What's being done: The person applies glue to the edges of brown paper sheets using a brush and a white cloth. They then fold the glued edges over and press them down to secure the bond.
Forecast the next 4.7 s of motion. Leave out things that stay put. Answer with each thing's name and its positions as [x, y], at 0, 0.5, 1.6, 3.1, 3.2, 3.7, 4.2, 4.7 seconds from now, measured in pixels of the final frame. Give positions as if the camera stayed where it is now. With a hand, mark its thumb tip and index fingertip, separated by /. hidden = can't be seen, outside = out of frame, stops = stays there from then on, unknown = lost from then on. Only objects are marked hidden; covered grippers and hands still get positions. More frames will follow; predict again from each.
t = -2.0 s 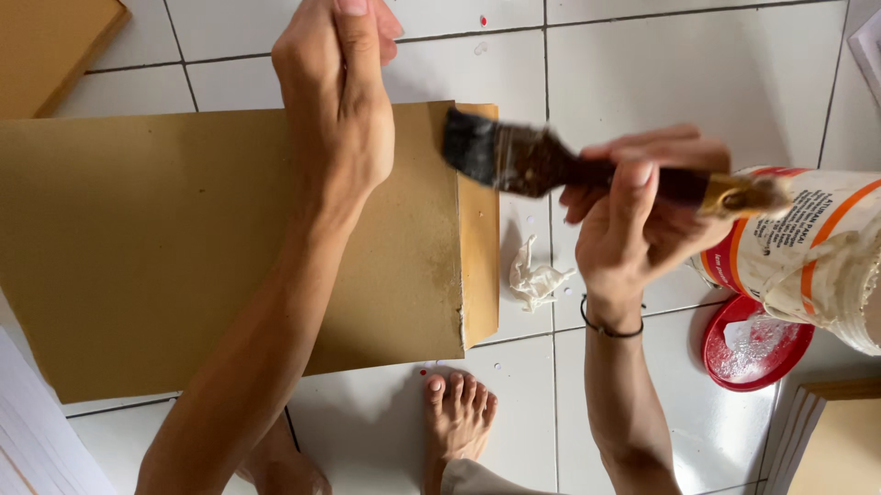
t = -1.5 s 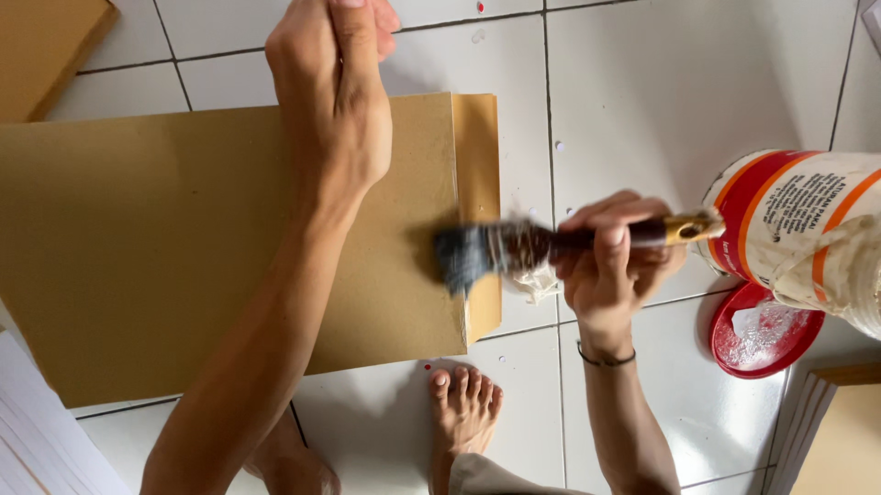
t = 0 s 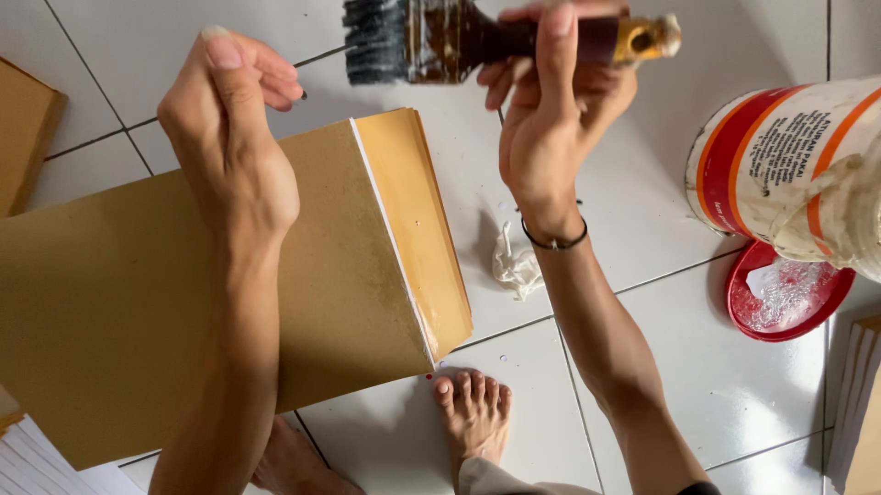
paintbrush with dark handle: [507, 40] [520, 190] [303, 346] outside outside [167, 430] [98, 364] [97, 446]
left hand: [218, 56]/[287, 96] [218, 53]/[290, 92] [149, 69]/[253, 91] [154, 99]/[223, 128] [120, 108]/[217, 130] [76, 131]/[200, 134] outside/[176, 126] outside/[176, 129]
right hand: [554, 35]/[519, 49] [543, 214]/[542, 211] [417, 252]/[427, 266] [406, 428]/[401, 436] [413, 492]/outside [283, 238]/[324, 254] [230, 182]/[279, 213] [247, 229]/[291, 259]

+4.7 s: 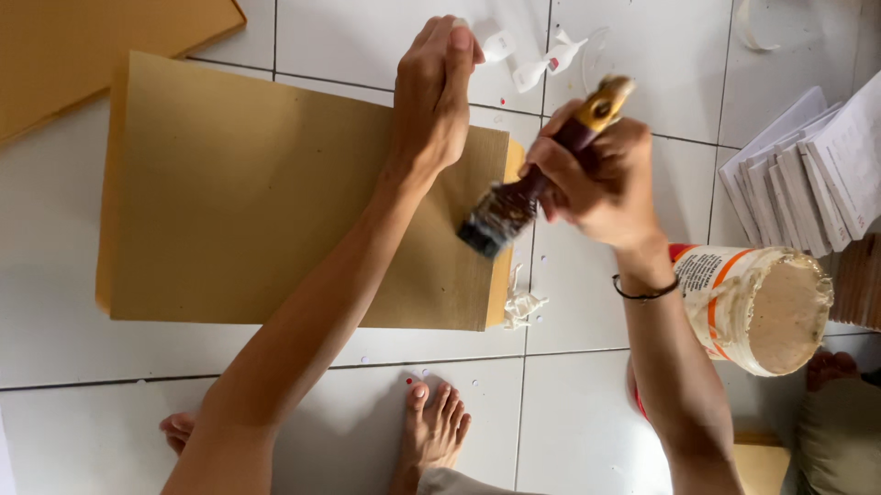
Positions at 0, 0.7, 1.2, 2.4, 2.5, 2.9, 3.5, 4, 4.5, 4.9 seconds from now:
paintbrush with dark handle: [544, 168] [525, 391] [579, 352] [728, 378] [728, 378] [728, 378] hidden hidden hidden hidden
small white cloth: [520, 307] [520, 307] [520, 307] [520, 307] [520, 307] [520, 307] [520, 307] [519, 303] [546, 289] [515, 302]
brown paper envelope: [308, 208] [308, 208] [308, 208] [308, 208] [308, 208] [313, 204] [307, 200] [319, 203] [327, 204] [317, 205]
left hand: [455, 36]/[476, 76] [458, 37]/[477, 80] [463, 44]/[467, 91] [501, 88]/[482, 114] [501, 100]/[486, 123] [486, 215]/[471, 236] [489, 236]/[465, 250] [526, 246]/[482, 255] [509, 219]/[473, 246] [525, 242]/[471, 254]
right hand: [549, 132]/[546, 162] [526, 438]/[527, 424] [596, 361]/[584, 367] [526, 312]/[517, 301] [510, 293]/[502, 275] [508, 285]/[513, 280] [511, 302]/[510, 309] [508, 302]/[521, 298] [538, 311]/[537, 301] [493, 295]/[516, 328]

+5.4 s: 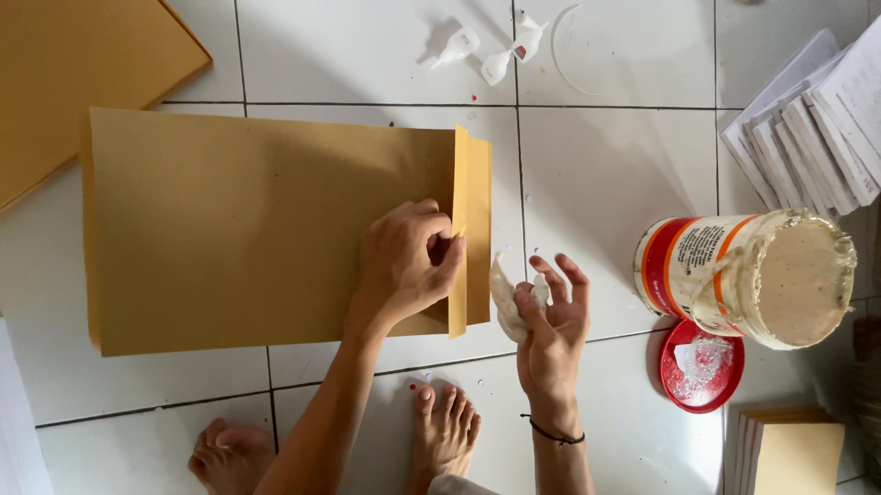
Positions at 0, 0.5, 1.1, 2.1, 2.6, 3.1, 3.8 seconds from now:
small white cloth: [512, 300] [518, 290] [505, 302] [455, 203] [493, 268] [479, 256] [480, 130]
left hand: [457, 248]/[431, 269] [456, 250]/[436, 269] [456, 239]/[435, 262] [452, 218]/[433, 239] [452, 213]/[434, 227] [450, 173]/[433, 193] [451, 176]/[438, 189]
right hand: [526, 299]/[550, 269] [525, 303]/[522, 293] [492, 326]/[503, 316] [467, 247]/[472, 252] [468, 301]/[479, 300] [466, 290]/[468, 284] [466, 181]/[469, 179]

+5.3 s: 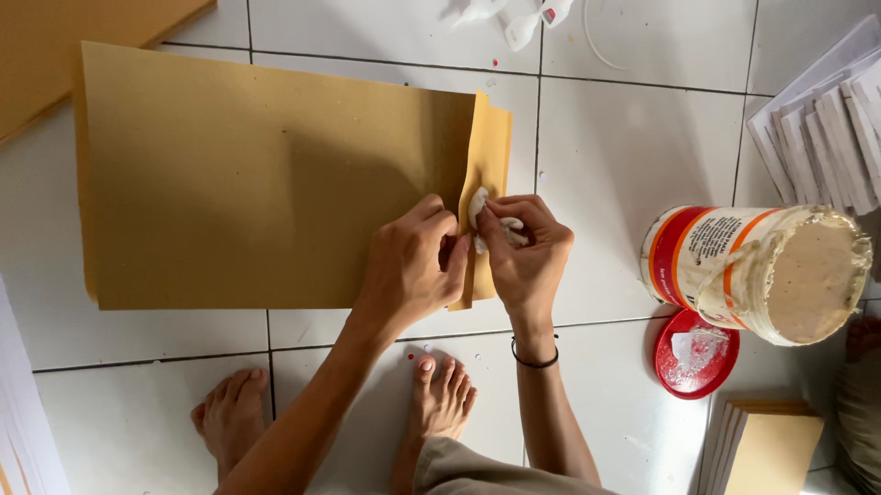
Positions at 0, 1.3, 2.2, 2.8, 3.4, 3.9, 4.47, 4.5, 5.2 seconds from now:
small white cloth: [490, 220] [451, 289] [458, 204] [476, 112] [474, 235] [464, 232] [457, 203] [459, 187] [447, 161]
left hand: [467, 251]/[450, 258] [461, 88]/[449, 69] [456, 51]/[433, 108] [454, 44]/[435, 102] [484, 89]/[447, 111] [504, 114]/[444, 110] [467, 22]/[453, 50] [467, 23]/[457, 49] [463, 26]/[452, 60]
right hand: [481, 219]/[485, 223] [468, 301]/[452, 292] [469, 207]/[458, 206] [476, 110]/[468, 111] [477, 247]/[468, 243] [491, 270]/[452, 236] [459, 204]/[468, 211] [463, 186]/[470, 193] [454, 163]/[454, 175]

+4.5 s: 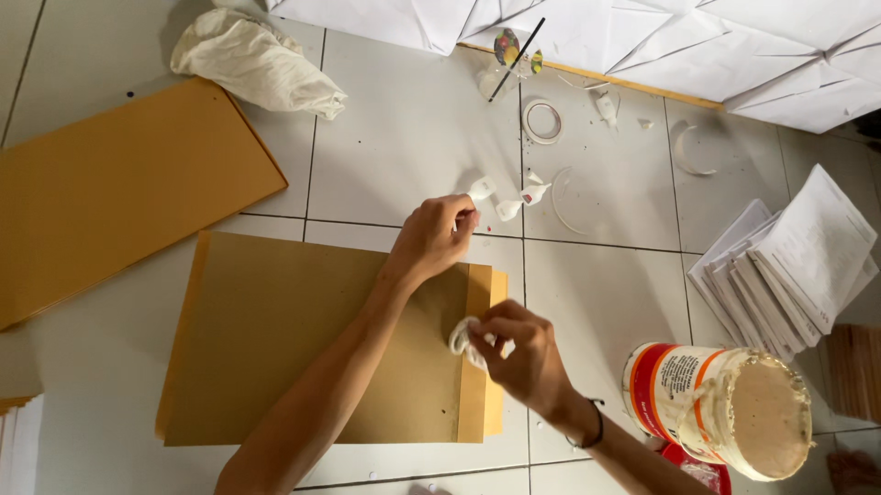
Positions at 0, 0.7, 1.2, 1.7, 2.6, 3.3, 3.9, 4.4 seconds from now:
small white cloth: [468, 340] [458, 320] [457, 274] [455, 488] [510, 434] [512, 349] [488, 313] [527, 312]
left hand: [473, 228]/[466, 243] [471, 231]/[462, 249] [470, 222]/[455, 247] [467, 223]/[442, 243] [500, 301]/[498, 281] [503, 274]/[493, 292] [487, 237]/[467, 272] [504, 290]/[496, 298]
right hand: [471, 340]/[476, 345] [464, 322]/[464, 331] [468, 281]/[470, 289] outside [510, 416]/[520, 398] [524, 347]/[521, 337] [487, 307]/[483, 303] [529, 313]/[533, 305]

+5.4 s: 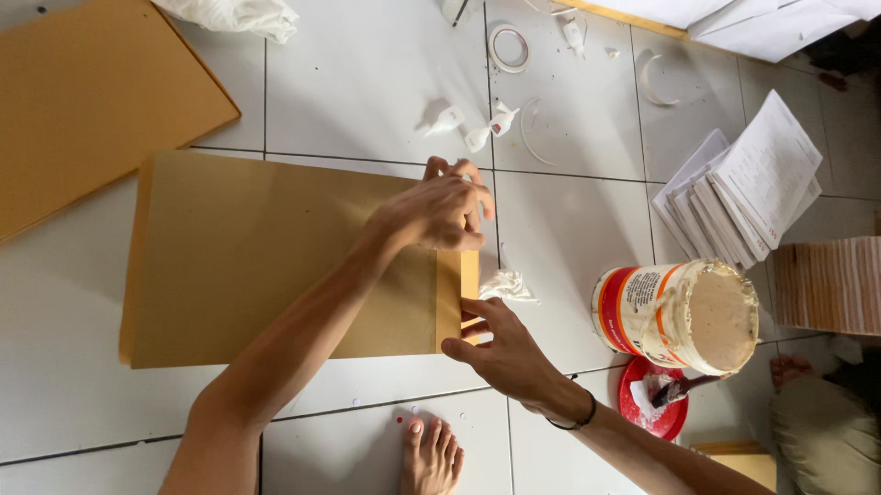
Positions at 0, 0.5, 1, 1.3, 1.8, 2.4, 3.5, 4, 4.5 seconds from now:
brown paper envelope: [296, 264] [293, 263] [316, 252] [362, 57] outside outside outside hidden hidden
left hand: [473, 250]/[457, 256] [492, 266]/[465, 257] [282, 330]/[308, 293] [126, 260]/[124, 227] unknown
right hand: [438, 348]/[451, 316] [450, 301]/[441, 287] [456, 247]/[453, 213] [523, 95]/[459, 105] outside outside outside [379, 391]/[358, 351] unknown

